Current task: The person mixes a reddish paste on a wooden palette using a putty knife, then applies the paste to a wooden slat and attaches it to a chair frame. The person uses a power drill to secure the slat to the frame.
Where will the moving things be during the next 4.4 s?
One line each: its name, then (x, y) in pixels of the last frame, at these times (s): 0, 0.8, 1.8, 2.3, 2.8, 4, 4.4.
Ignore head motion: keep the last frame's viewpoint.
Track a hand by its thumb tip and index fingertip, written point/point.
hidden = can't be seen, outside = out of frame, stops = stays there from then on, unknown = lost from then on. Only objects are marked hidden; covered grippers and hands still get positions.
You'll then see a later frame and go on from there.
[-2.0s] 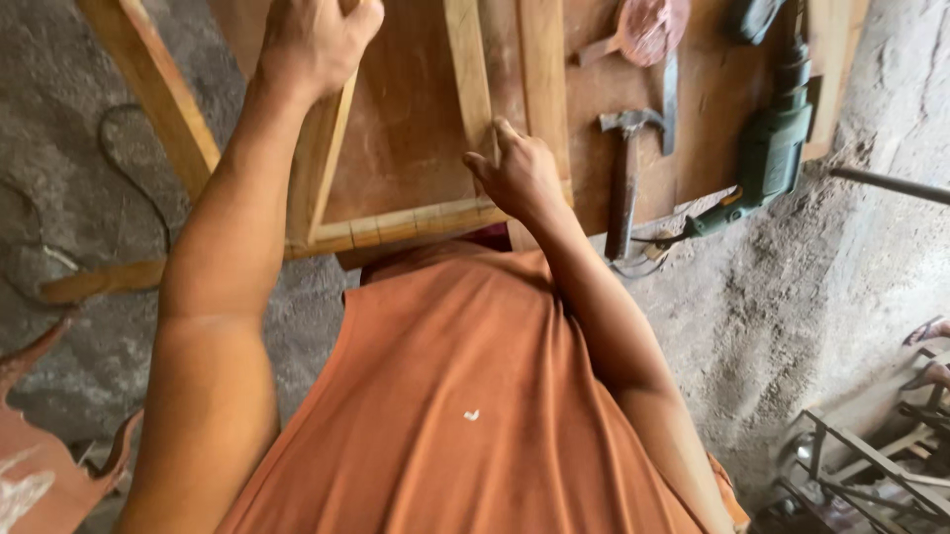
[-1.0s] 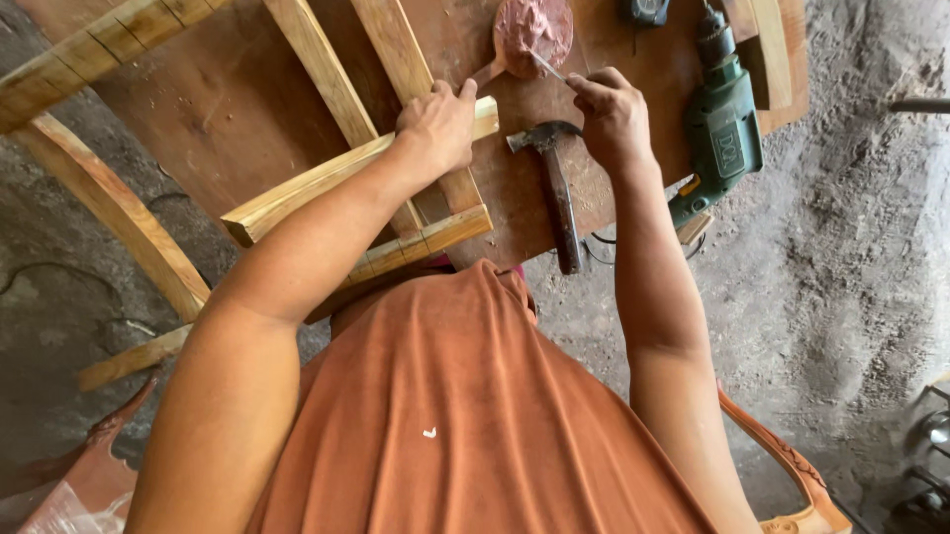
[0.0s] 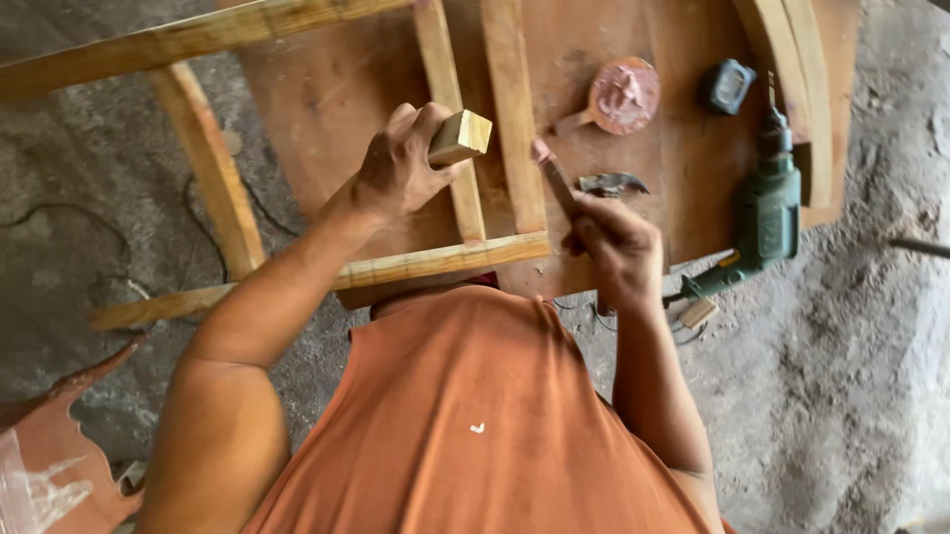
short wooden slat: (450, 141) (419, 122) (418, 129) (415, 118) (413, 117) (526, 63) (536, 95)
metal putty knife: (561, 188) (447, 180) (440, 160) (452, 178) (436, 155) (623, 125) (606, 131)
left hand: (469, 166)/(450, 124) (449, 130)/(411, 108) (455, 136)/(409, 108) (455, 126)/(402, 96) (453, 127)/(400, 94) (544, 58)/(528, 4) (568, 115)/(557, 83)
right hand: (582, 221)/(577, 198) (512, 221)/(496, 191) (498, 210)/(483, 168) (502, 216)/(483, 177) (494, 208)/(482, 168) (630, 157)/(626, 138) (627, 170)/(613, 139)

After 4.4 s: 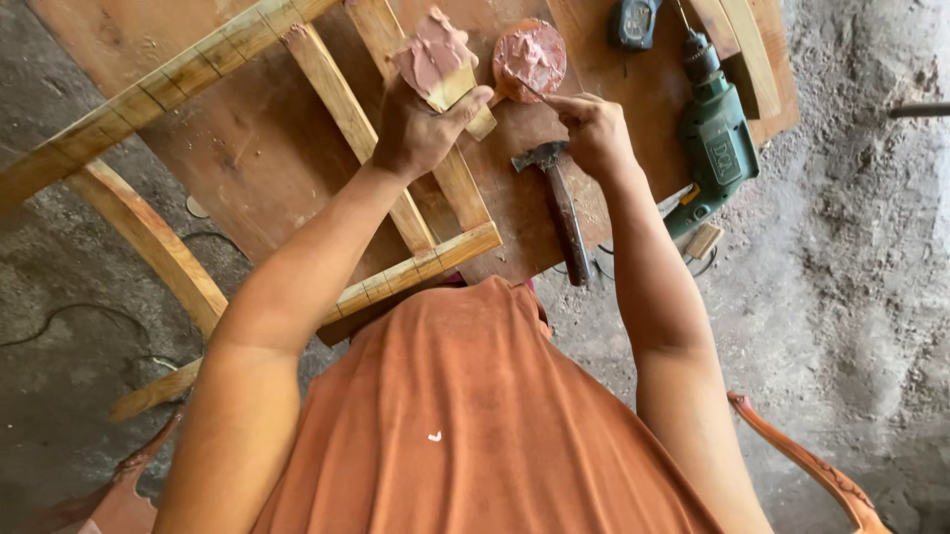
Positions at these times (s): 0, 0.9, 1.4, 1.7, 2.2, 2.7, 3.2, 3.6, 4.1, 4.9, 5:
short wooden slat: (448, 82) (267, 76) (277, 74) (277, 70) (263, 68) (281, 75) (273, 63) (276, 68) (279, 82) (289, 81) (288, 86)
metal putty knife: (537, 93) (406, 149) (395, 153) (385, 151) (386, 173) (402, 139) (367, 194) (382, 166) (417, 152) (396, 196) (425, 166)
left hand: (486, 92)/(466, 63) (184, 29)/(224, 25) (187, 16)/(223, 7) (190, 20)/(220, 3) (172, 16)/(213, 10) (199, 13)/(240, 15) (166, 17)/(221, 10) (179, 19)/(216, 13) (187, 29)/(235, 30) (223, 40)/(250, 32) (222, 44)/(248, 35)
right hand: (575, 124)/(551, 97) (448, 174)/(429, 149) (449, 182)/(422, 157) (436, 181)/(414, 158) (442, 200)/(411, 175) (445, 168)/(429, 146) (428, 221)/(396, 200) (443, 203)/(413, 182) (472, 193)/(444, 168) (451, 213)/(427, 197) (470, 201)/(447, 181)

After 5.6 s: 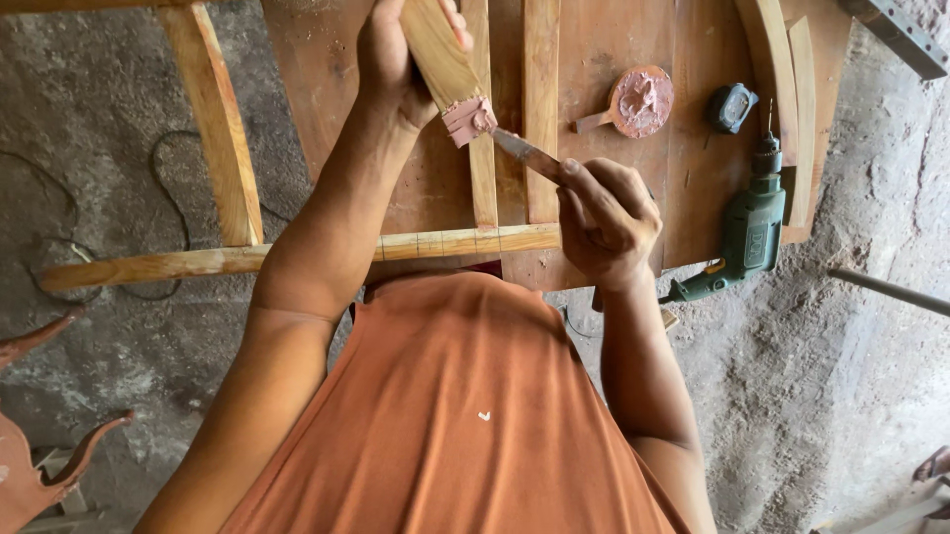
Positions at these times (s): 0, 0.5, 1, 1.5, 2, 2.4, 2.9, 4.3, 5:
short wooden slat: (436, 47) (465, 49) (478, 63) (476, 58) (464, 46) (463, 47) (444, 62) (371, 150) (423, 130)
metal putty knife: (531, 156) (539, 144) (528, 158) (521, 160) (521, 171) (508, 183) (634, 157) (658, 172) (658, 172)
wooden chair frame: (482, 141) (482, 141) (482, 141) (482, 141) (482, 141) (482, 141) (482, 141) (482, 141) (388, 128)
left hand: outside outside outside/(486, 6) outside/(480, 0) outside outside/(468, 1) outside/(456, 0) (394, 160)/(391, 161) (451, 121)/(406, 116)
right hand: (563, 179)/(565, 160) (576, 175)/(570, 150) (580, 183)/(569, 157) (560, 199)/(552, 173) (545, 209)/(543, 180) (545, 217)/(536, 191) (645, 189)/(641, 174) (513, 177)/(544, 130) (489, 190)/(532, 123)

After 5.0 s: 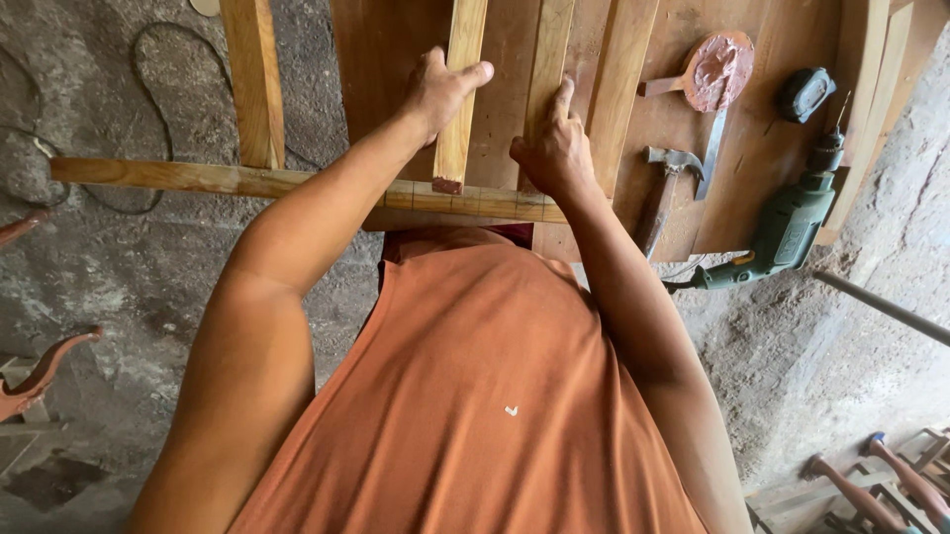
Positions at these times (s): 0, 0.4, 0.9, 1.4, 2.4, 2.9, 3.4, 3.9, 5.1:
short wooden slat: (463, 67) (468, 62) (478, 63) (478, 61) (484, 60) (491, 65) (486, 87) (486, 87) (483, 103)
wooden chair frame: (549, 59) (548, 69) (547, 69) (548, 70) (559, 62) (560, 59) (553, 56) (554, 67) (546, 80)
left hand: (497, 61)/(443, 47) (508, 43)/(438, 18) (512, 53)/(448, 16) (504, 36)/outside (518, 52)/outside (526, 52)/outside unknown
right hand: (522, 145)/(581, 78) (522, 143)/(581, 75) (523, 143)/(583, 75) (525, 145)/(583, 77) (544, 135)/(603, 52) (551, 134)/(610, 57) (540, 147)/(595, 77) (543, 142)/(590, 74) (532, 151)/(585, 79)

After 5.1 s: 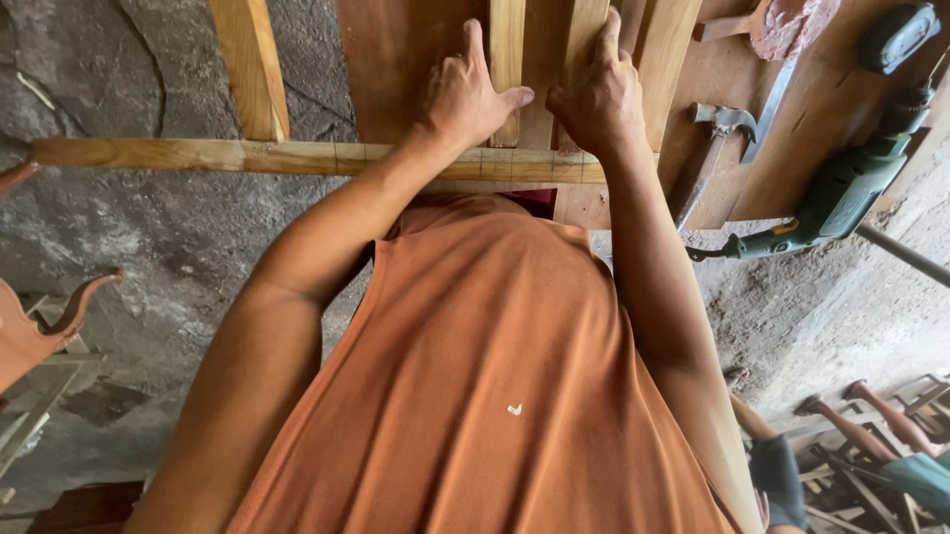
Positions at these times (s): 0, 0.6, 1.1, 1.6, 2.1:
short wooden slat: (506, 42) (500, 45) (498, 45) (500, 32) (495, 11)
wooden chair frame: (586, 33) (580, 40) (578, 40) (580, 29) (578, 8)

